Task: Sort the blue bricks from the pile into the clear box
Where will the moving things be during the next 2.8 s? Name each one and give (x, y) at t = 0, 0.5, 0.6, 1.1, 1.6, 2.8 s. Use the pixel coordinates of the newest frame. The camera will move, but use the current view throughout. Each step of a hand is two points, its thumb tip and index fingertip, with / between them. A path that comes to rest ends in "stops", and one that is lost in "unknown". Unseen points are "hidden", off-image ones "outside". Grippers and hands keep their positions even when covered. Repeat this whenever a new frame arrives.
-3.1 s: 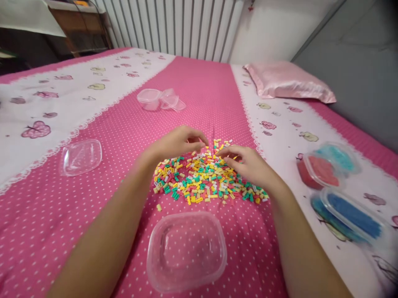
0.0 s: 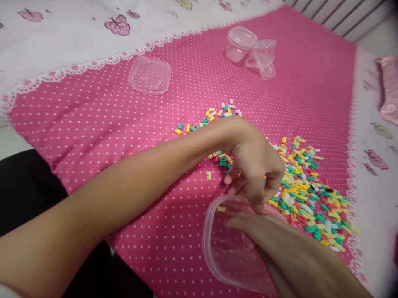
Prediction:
small yellow brick: (221, 209) (222, 211) (223, 211) (222, 212) (220, 219) (220, 212)
left hand: (272, 202)/(282, 194) (290, 189)/(285, 179) (296, 188)/(286, 178) (259, 200)/(261, 191) (244, 207)/(250, 202) (269, 204)/(274, 196)
right hand: (235, 244)/(214, 227) (254, 240)/(218, 222) (254, 241)/(218, 221) (243, 224)/(225, 219) (238, 226)/(227, 232) (249, 235)/(226, 224)

